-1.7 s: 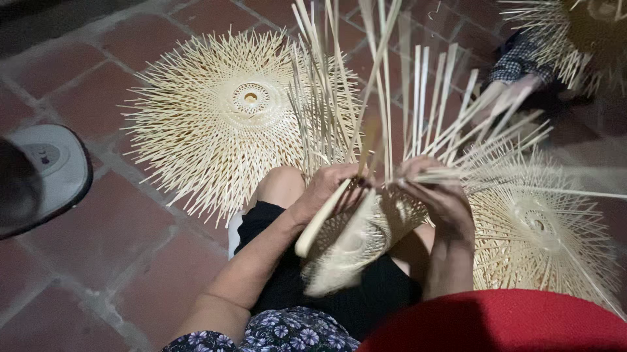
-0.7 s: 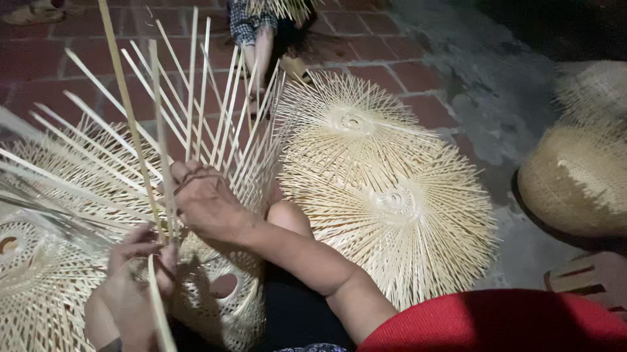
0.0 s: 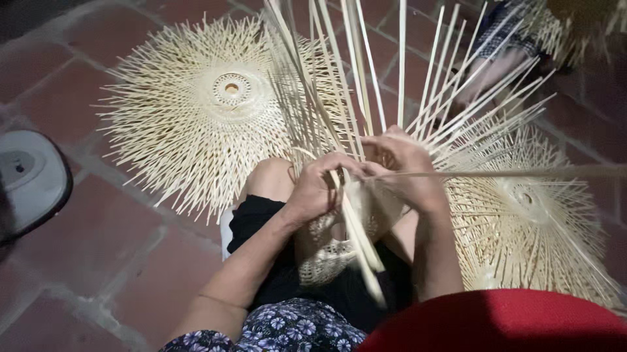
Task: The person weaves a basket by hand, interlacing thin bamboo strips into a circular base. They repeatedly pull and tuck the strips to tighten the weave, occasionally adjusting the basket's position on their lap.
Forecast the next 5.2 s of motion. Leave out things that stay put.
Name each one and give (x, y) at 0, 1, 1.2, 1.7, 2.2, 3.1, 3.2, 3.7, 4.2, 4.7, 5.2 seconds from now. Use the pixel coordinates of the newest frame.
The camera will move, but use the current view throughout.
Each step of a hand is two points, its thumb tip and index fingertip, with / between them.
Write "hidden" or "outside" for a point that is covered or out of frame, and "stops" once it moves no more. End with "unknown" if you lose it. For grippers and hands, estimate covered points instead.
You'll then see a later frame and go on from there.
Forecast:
partly woven bamboo basket: (361, 205) (362, 197) (362, 193) (354, 191) (366, 193) (350, 189) (353, 188) (357, 190) (351, 193) (353, 192) (360, 195)
left hand: (363, 184)/(361, 175) (351, 180)/(353, 172) (347, 168)/(346, 164) (315, 189)/(322, 171) (349, 178)/(352, 176) (313, 149)/(312, 142) (331, 161)/(302, 126) (352, 178)/(341, 153) (351, 167)/(346, 161) (357, 161)/(355, 151) (353, 179)/(351, 166)
right hand: (358, 166)/(359, 147) (373, 142)/(379, 142) (377, 142)/(379, 137) (361, 152)/(360, 147) (382, 124)/(393, 115) (379, 128)/(379, 121) (381, 130)/(379, 124) (378, 129)/(381, 122) (370, 152)/(373, 144) (391, 168)/(377, 167) (374, 118)/(375, 128)

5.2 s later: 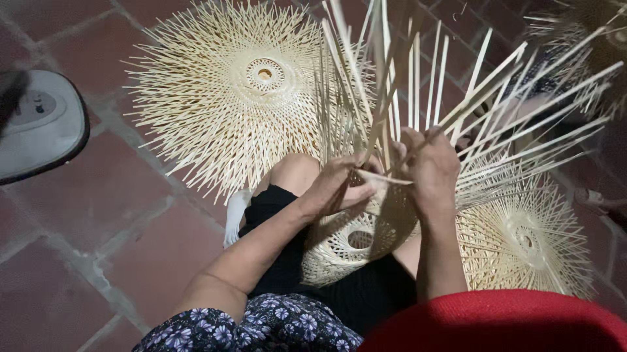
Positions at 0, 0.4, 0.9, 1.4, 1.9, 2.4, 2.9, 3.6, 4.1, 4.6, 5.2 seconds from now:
partly woven bamboo basket: (382, 205) (378, 207) (374, 203) (374, 197) (370, 212) (373, 215) (373, 216) (383, 212) (388, 210) (381, 218) (371, 227)
left hand: (381, 188)/(381, 175) (357, 170)/(370, 166) (378, 167)/(372, 156) (364, 166)/(361, 143) (357, 182)/(350, 165) (370, 188)/(367, 169) (360, 191)/(363, 189) (358, 182)/(357, 178) (370, 177)/(369, 170) (412, 205)/(446, 202) (404, 214)/(407, 211)
right hand: (411, 135)/(408, 144) (379, 170)/(384, 151) (422, 198)/(415, 179) (398, 150)/(398, 138) (400, 151)/(396, 148) (390, 150)/(386, 150) (361, 171)/(368, 159) (380, 165)/(384, 146) (389, 145)/(392, 142) (445, 186)/(434, 193) (425, 195)/(419, 193)

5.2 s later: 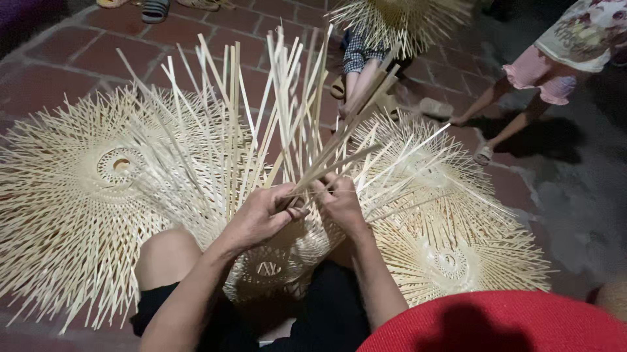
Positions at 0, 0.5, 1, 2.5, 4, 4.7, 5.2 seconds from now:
partly woven bamboo basket: (284, 240) (294, 228) (283, 226) (267, 235) (278, 235) stops
left hand: (299, 213)/(299, 209) (290, 221)/(288, 211) (284, 208)/(281, 199) (279, 200)/(275, 192) (286, 215)/(273, 201) (259, 233)/(270, 227) (272, 212)/(274, 202)
right hand: (314, 184)/(309, 185) (313, 185)/(311, 175) (309, 200)/(309, 193) (310, 208)/(300, 205) (295, 182)/(296, 174) (271, 192)/(281, 174) (301, 196)/(299, 185)

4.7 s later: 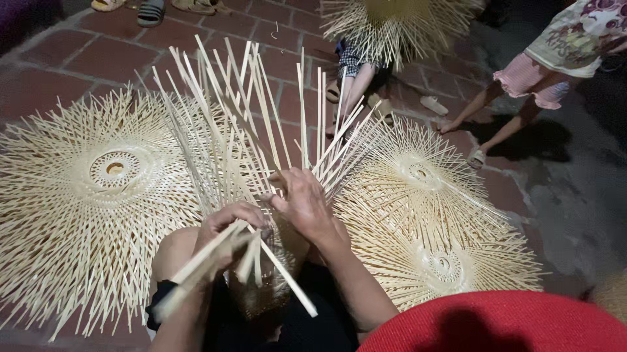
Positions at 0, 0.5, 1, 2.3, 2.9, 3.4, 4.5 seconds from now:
left hand: (251, 242)/(263, 236) (264, 220)/(266, 210) (259, 232)/(263, 223) (277, 200)/(275, 197) (267, 207)/(266, 202) (273, 214)/(271, 209) (265, 215)/(267, 212)
right hand: (263, 199)/(273, 181) (293, 203)/(291, 192) (279, 202)/(277, 201) (294, 188)/(297, 186) (313, 202)/(308, 197) (303, 188)/(302, 185) (285, 195)/(282, 192)

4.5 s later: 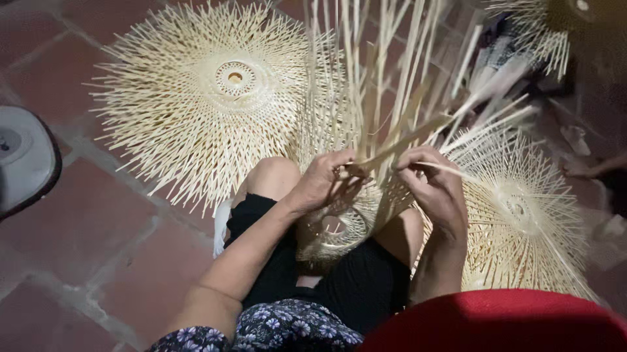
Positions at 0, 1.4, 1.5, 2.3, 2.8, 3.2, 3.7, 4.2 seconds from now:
partly woven bamboo basket: (358, 196) (348, 206) (350, 206) (350, 195) (350, 202) (342, 204) (360, 198) (345, 201)
left hand: (363, 176)/(364, 174) (368, 181)/(362, 169) (368, 183)/(363, 178) (336, 161)/(327, 153) (351, 182)/(343, 163) (356, 184)/(353, 173) (358, 182)/(358, 169) (359, 184)/(359, 174)
right hand: (393, 165)/(392, 161) (402, 207)/(390, 193) (406, 199)/(396, 187) (386, 159)/(385, 153) (383, 150)/(382, 158) (378, 158)/(379, 149) (381, 175)/(377, 162) (381, 157)/(377, 153)

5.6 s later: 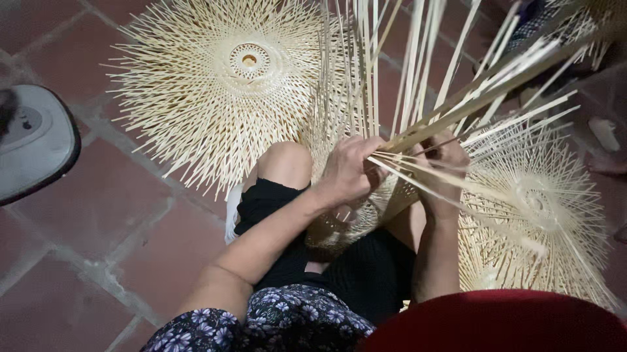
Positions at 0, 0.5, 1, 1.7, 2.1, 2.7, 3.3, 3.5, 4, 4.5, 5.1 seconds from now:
partly woven bamboo basket: (377, 191) (381, 194) (376, 192) (362, 184) (375, 187) (361, 187) (366, 191) (368, 190) (368, 184) (365, 184) (361, 189)
left hand: (385, 164)/(381, 159) (390, 170)/(389, 145) (386, 174)/(387, 161) (377, 166)/(376, 152) (375, 158)/(373, 148) (365, 168)/(370, 157) (369, 171)/(369, 165) (381, 153)/(378, 148) (371, 170)/(369, 156) (360, 166)/(361, 157) (378, 154)/(375, 147)
right hand: (410, 140)/(415, 134) (412, 133)/(412, 126) (437, 125)/(432, 127) (389, 146)/(391, 139) (391, 151)/(397, 139) (386, 152)/(387, 135) (394, 161)/(390, 157) (410, 182)/(404, 174) (392, 141)/(395, 128) (389, 148)/(395, 140) (405, 189)/(396, 176)

